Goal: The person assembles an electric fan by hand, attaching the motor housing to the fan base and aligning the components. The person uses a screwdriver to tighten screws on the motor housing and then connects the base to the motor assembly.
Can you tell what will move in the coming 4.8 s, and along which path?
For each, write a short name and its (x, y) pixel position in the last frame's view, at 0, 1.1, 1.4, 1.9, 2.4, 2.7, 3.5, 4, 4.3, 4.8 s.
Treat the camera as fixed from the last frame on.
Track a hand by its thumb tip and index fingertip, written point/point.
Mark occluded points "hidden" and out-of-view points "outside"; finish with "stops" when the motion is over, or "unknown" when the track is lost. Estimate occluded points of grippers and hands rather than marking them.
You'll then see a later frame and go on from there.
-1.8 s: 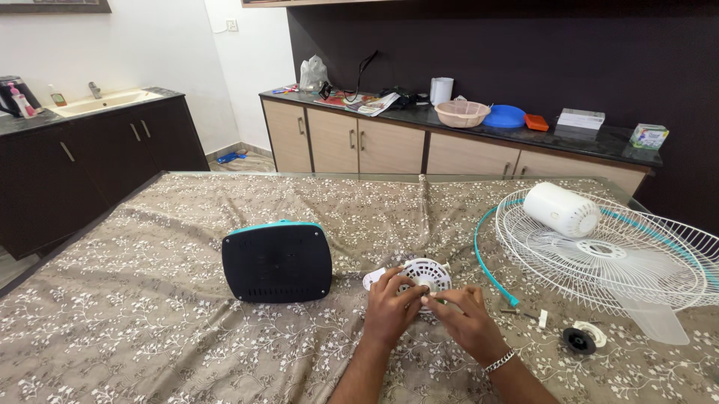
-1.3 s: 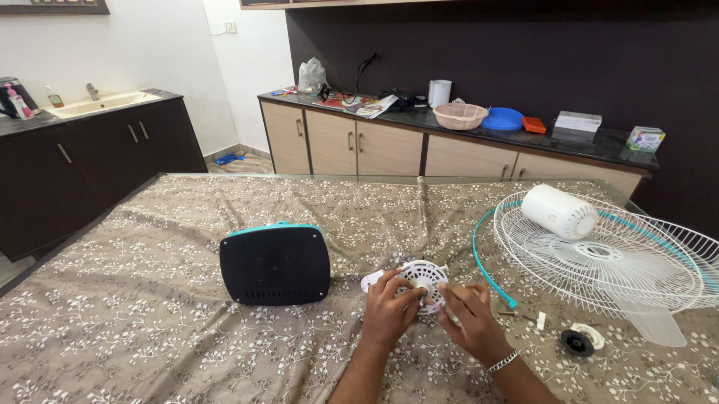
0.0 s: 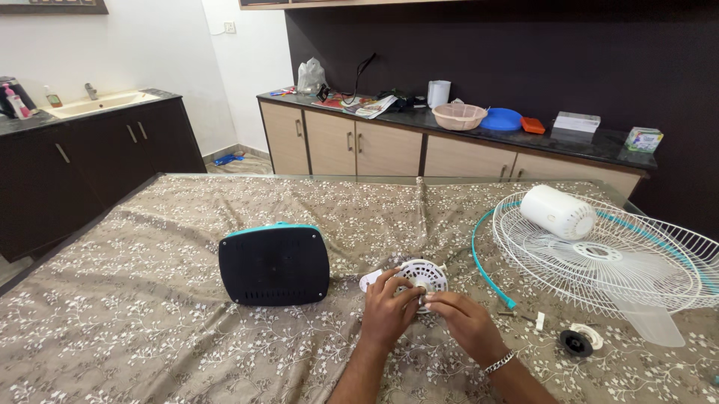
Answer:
green-handled screwdriver: hidden (464, 294) (461, 299) (465, 302) (461, 300) (461, 300) (482, 281) (508, 303) (507, 311) (489, 284)
left hand: (416, 300)/(419, 291) (420, 301)/(422, 290) (429, 301)/(423, 290) (419, 315)/(417, 266) (413, 311)/(406, 267) (412, 311)/(402, 266) (412, 311)/(393, 264) (412, 309)/(389, 262) (411, 309)/(387, 262) (418, 318)/(406, 273)
right hand: (441, 314)/(432, 304) (440, 294)/(454, 287) (446, 294)/(447, 293) (451, 294)/(447, 301) (448, 294)/(447, 297) (447, 294)/(446, 296) (477, 277)/(466, 282) (496, 315)/(499, 314) (499, 327)/(500, 319) (478, 289)/(477, 287)

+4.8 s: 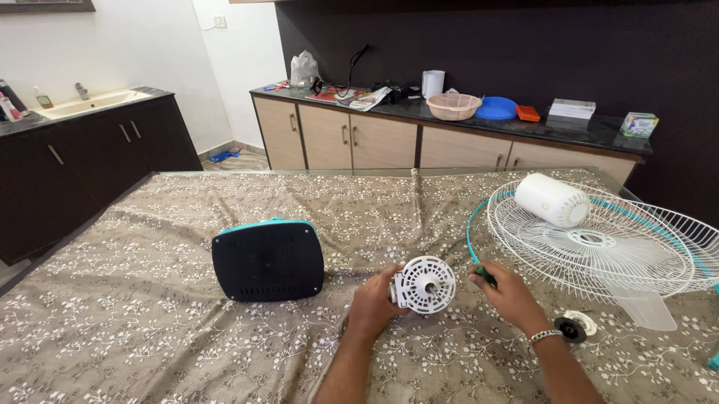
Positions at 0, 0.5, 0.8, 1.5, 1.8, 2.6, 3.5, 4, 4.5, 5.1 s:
green-handled screwdriver: (483, 275) (456, 289) (447, 292) (443, 292) (443, 292) (446, 294) (462, 281) (455, 289) stops
left hand: (413, 311)/(400, 266) (409, 308)/(393, 264) (410, 306)/(393, 263) (411, 306)/(394, 264) (410, 307)/(394, 264) (411, 308)/(395, 266) (407, 303)/(388, 260) stops
right hand: (472, 280)/(471, 278) (441, 296)/(439, 296) (432, 298)/(432, 299) (431, 294)/(436, 301) (429, 295)/(435, 300) (432, 293)/(433, 295) (461, 276)/(453, 282) (447, 291)/(451, 285) (444, 293)/(454, 284) (441, 293)/(451, 285)

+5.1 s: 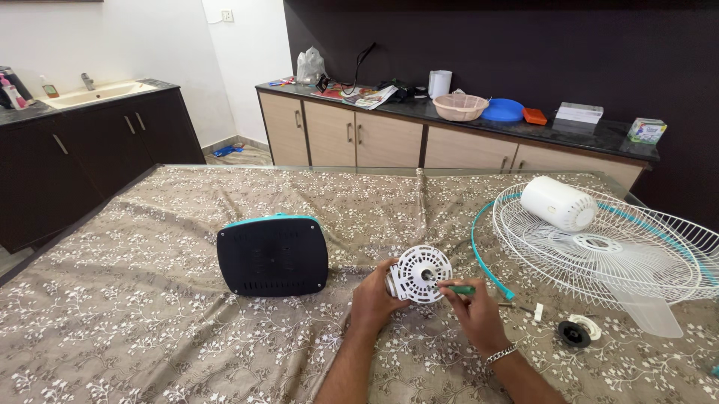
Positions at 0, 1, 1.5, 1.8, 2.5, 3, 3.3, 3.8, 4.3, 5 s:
green-handled screwdriver: (457, 290) (461, 289) (456, 289) (454, 290) (452, 288) (458, 288) (456, 289) (450, 291) (441, 287) (442, 288)

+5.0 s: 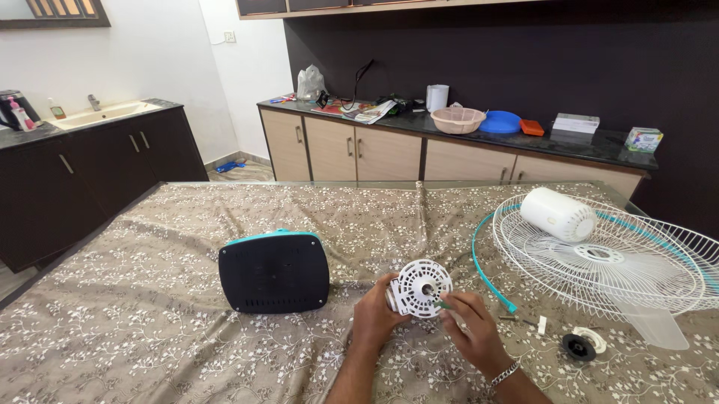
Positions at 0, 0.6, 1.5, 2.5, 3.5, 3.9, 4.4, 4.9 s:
white fan motor assembly with round vented cover: (424, 288) (424, 289) (422, 288) (420, 287) (423, 290) (421, 287) (420, 288) (402, 275)
green-handled screwdriver: (443, 304) (441, 308) (441, 309) (443, 304) (442, 306) (465, 300) (510, 292) (499, 328)
left hand: (414, 316)/(395, 276) (412, 317)/(394, 275) (411, 317)/(392, 275) (412, 315)/(391, 275) (414, 319)/(395, 277) (412, 316)/(392, 275) (409, 316)/(392, 269) (400, 308)/(373, 269)
right hand: (444, 316)/(444, 298) (440, 322)/(437, 311) (440, 322)/(439, 312) (447, 317)/(446, 291) (436, 323)/(441, 305) (455, 304)/(457, 293) (497, 294)/(504, 291) (502, 353)/(495, 338)

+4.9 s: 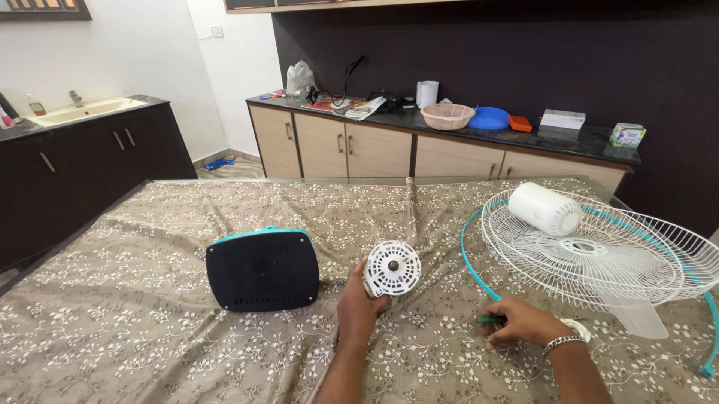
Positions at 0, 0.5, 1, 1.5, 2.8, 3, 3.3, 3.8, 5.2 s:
white fan motor assembly with round vented cover: (393, 268) (394, 267) (389, 263) (387, 272) (403, 275) (411, 277) (405, 277) (393, 276) (403, 281)
green-handled screwdriver: (489, 320) (489, 315) (481, 314) (460, 309) (450, 291) (457, 288) (451, 288) (449, 288) hidden
left hand: (391, 301)/(364, 263) (391, 299)/(374, 256) (394, 291)/(369, 253) (385, 281)/(370, 257) (402, 281)/(407, 278) (417, 284)/(422, 279) (407, 283)/(408, 280) (389, 283)/(388, 280) (405, 290)/(407, 284)
right hand: (491, 344)/(485, 329) (485, 334)/(490, 320) (481, 331)/(477, 322) (457, 321)/(456, 313) (438, 295)/(435, 290) (444, 289)/(440, 286) (440, 291)/(438, 290) (438, 291)/(436, 291) (427, 286)/(421, 282)

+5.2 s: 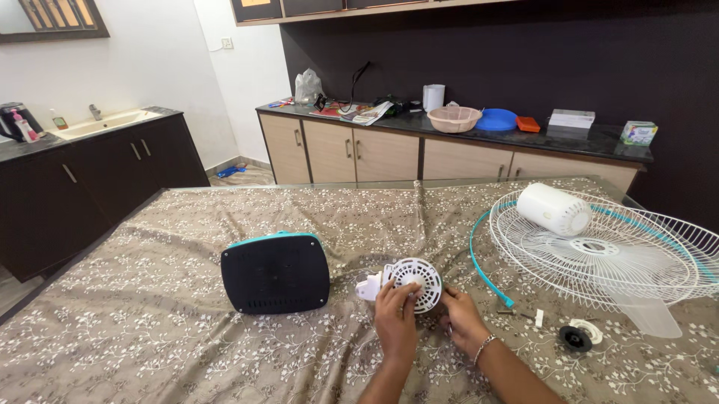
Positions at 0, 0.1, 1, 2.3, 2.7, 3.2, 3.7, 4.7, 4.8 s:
green-handled screwdriver: hidden hidden (463, 280) (433, 278) (431, 277) (431, 277) (431, 276) (426, 280) (425, 279)
left hand: (415, 294)/(417, 287) (420, 295)/(420, 286) (428, 306)/(435, 297) (429, 306)/(404, 286) stops
right hand: (437, 290)/(430, 286) (439, 287)/(433, 284) (458, 284)/(452, 275) (424, 283)/(427, 281) stops

